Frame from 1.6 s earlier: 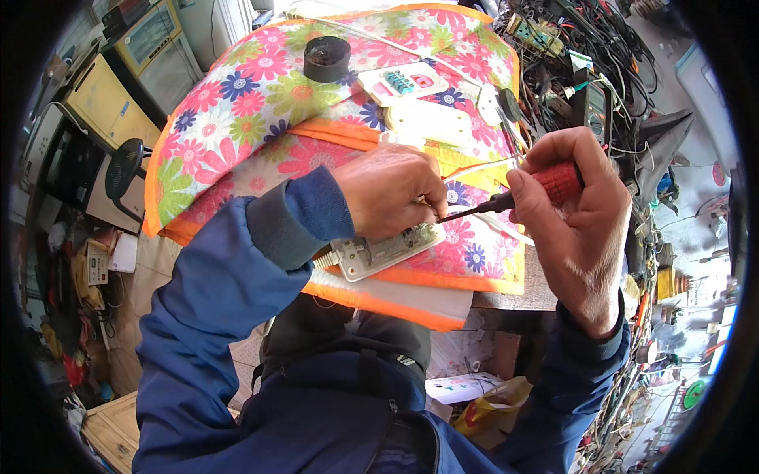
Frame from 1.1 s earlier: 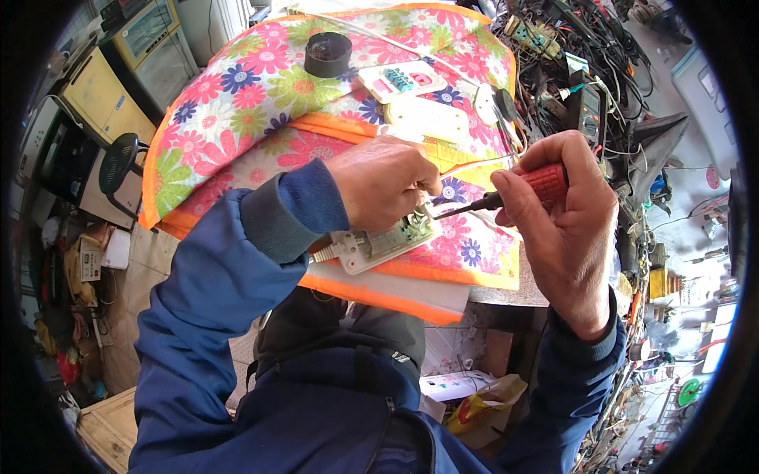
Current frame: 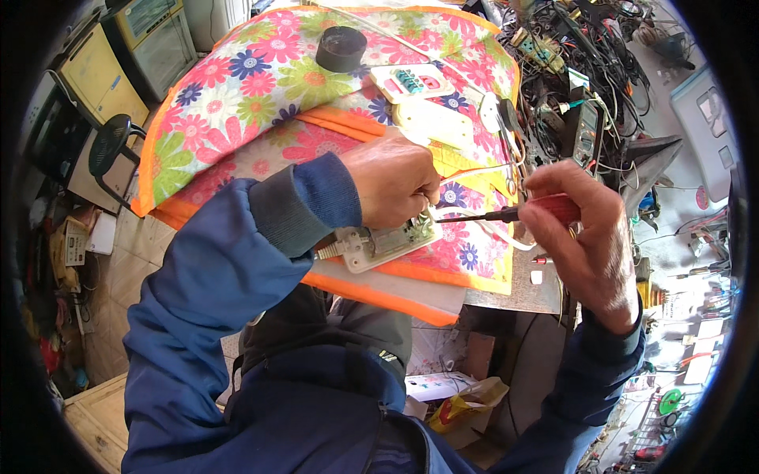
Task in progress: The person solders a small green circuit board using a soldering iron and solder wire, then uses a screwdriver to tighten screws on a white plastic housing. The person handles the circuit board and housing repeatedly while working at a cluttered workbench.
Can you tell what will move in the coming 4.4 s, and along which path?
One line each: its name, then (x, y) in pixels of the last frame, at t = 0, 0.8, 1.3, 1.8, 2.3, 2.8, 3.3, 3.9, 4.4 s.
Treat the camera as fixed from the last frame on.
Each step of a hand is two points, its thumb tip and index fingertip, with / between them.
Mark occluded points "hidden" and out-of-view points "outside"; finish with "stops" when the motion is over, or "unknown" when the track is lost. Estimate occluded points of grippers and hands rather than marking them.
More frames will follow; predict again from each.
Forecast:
red-handled screwdriver: (534, 210) (528, 205) (531, 206) (526, 201) (521, 200) (526, 186) (524, 180) (512, 176) (503, 172)
right hand: (526, 210)/(536, 201) (509, 210)/(532, 199) (513, 209)/(538, 201) (503, 204)/(534, 195) (500, 204)/(529, 190) (507, 187)/(531, 174) (507, 188)/(525, 172) (489, 172)/(517, 163) (491, 181)/(519, 163)

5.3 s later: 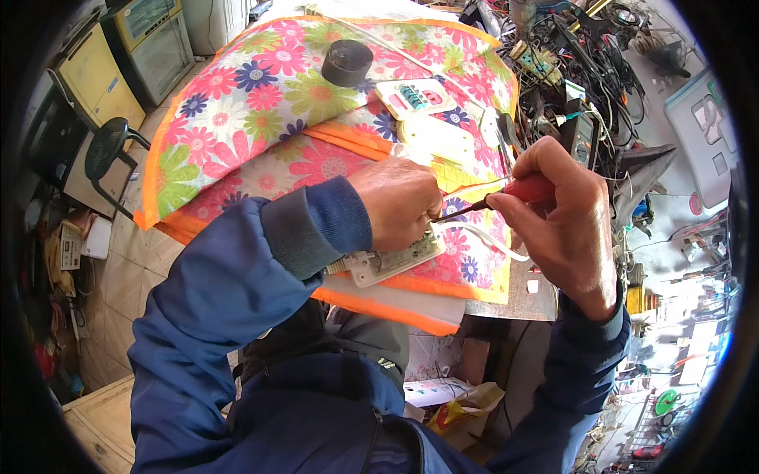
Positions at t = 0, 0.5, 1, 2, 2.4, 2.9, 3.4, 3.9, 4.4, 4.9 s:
red-handled screwdriver: (515, 193) (512, 190) (552, 171) (520, 180) stops
left hand: (415, 218)/(418, 215) (414, 218)/(418, 216) (412, 191)/(419, 186) (399, 195)/(410, 190) (397, 194)/(408, 188) (414, 235)/(429, 207) (414, 223)/(422, 207) (409, 205)/(420, 200) (407, 203)/(413, 197) (406, 202)/(412, 197)
right hand: (498, 199)/(523, 182) (495, 191)/(519, 175) (567, 175)/(567, 168) (513, 184)/(517, 176) stops

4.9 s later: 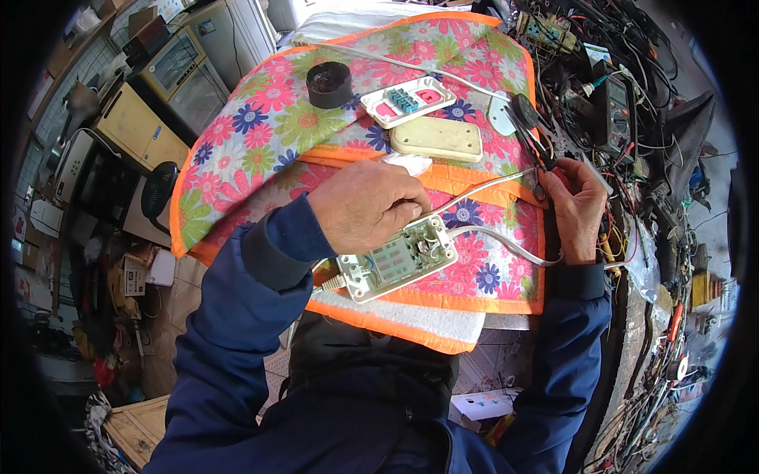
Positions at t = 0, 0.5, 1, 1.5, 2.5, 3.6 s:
red-handled screwdriver: (551, 167) (549, 166) (549, 166) (548, 167) (560, 162) (579, 186)
right hand: (546, 171)/(553, 161) (547, 172)/(554, 161) (548, 170)/(555, 160) (545, 173)/(552, 164) (558, 172)/(567, 163) (622, 172)/(619, 174)

